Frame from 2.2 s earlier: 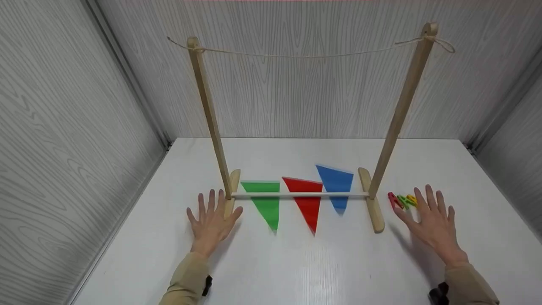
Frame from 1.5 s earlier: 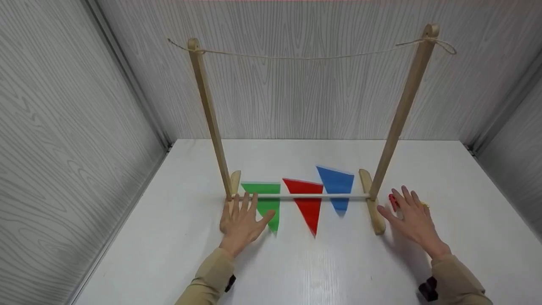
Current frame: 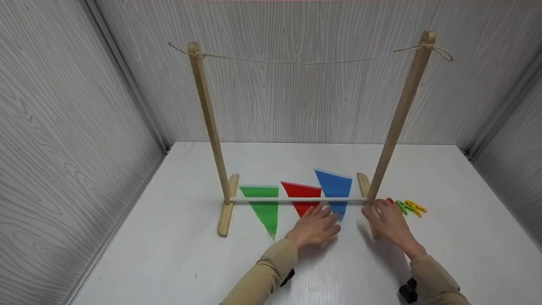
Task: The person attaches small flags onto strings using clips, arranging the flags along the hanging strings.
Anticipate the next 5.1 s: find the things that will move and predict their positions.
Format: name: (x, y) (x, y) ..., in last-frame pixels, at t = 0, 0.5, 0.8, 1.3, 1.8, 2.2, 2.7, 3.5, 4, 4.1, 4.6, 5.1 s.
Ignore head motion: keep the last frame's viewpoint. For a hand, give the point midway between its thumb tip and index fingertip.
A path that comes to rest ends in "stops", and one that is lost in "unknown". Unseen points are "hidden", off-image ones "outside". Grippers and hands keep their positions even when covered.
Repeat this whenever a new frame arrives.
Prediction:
blue triangular flag: (335, 190) (336, 190) (336, 192) (338, 197) (338, 205) (340, 213) (340, 221) (341, 227) (341, 227) (341, 227) (343, 228) (350, 231)
left hand: (335, 216) (339, 225) (339, 227) (337, 231) (333, 237) (331, 235) (331, 232) (328, 227) (326, 225) (326, 225) (325, 224) (325, 220)
right hand: (361, 201) (361, 202) (361, 202) (360, 203) (359, 204) (358, 204) (356, 207) (354, 208) (354, 209) (354, 210) (356, 213) (357, 208)

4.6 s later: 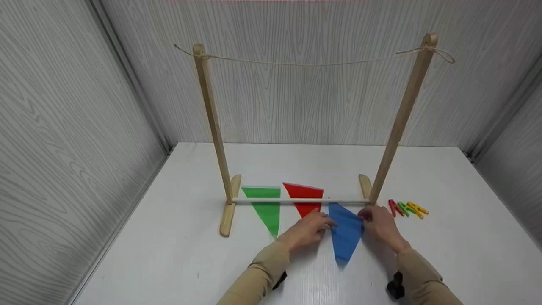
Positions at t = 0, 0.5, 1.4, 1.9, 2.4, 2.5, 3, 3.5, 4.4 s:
blue triangular flag: (345, 230) (351, 232) (358, 233) (354, 232) (353, 231) (353, 231) (352, 232) stops
left hand: (327, 225) (327, 221) (325, 207) (325, 209) (326, 213) (325, 213) (325, 213) (322, 212) (321, 211)
right hand: (358, 214) (359, 209) (356, 202) (354, 201) (353, 201) (353, 201) (353, 201) (371, 194) (393, 206)

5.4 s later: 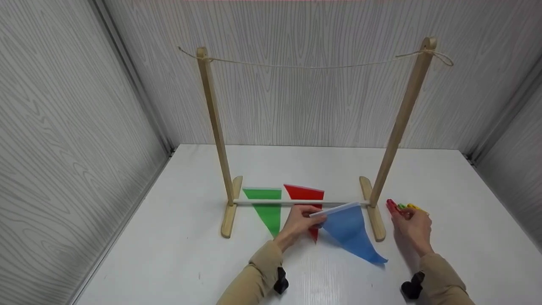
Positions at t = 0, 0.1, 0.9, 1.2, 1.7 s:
blue triangular flag: (351, 230) (351, 229) (346, 215) (346, 206) (347, 187)
red clothespin: (393, 207) (393, 204) (396, 186) (401, 177) (407, 158)
left hand: (322, 211) (322, 210) (319, 197) (318, 188) (320, 172)
right hand: (394, 209) (393, 206) (401, 182) (408, 174) (416, 155)

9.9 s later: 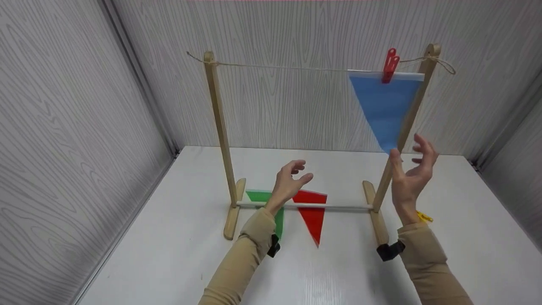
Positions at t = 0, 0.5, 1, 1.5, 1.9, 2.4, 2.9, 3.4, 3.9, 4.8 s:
red triangular flag: (312, 211) (312, 211) (312, 211) (312, 211) (313, 212) (316, 218) (318, 221) (321, 225) stops
left hand: (306, 165) (302, 191) (303, 205) (303, 212) (303, 215) (303, 214) (301, 212) (301, 213) (298, 211) (294, 213)
right hand: (399, 140) (355, 180) (338, 199) (333, 204) (330, 208) (326, 213) (323, 216) stops

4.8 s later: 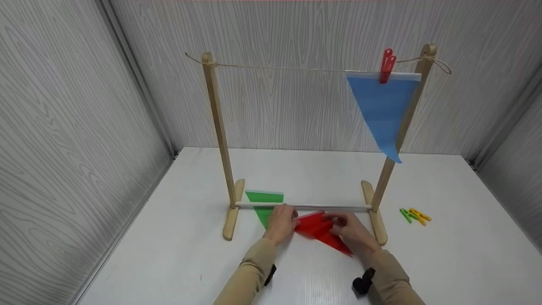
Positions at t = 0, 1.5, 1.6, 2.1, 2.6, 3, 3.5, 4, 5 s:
right hand: (323, 220) (325, 216) (326, 215) (324, 208) (325, 206) (334, 204) (392, 201) (404, 209) (404, 213)

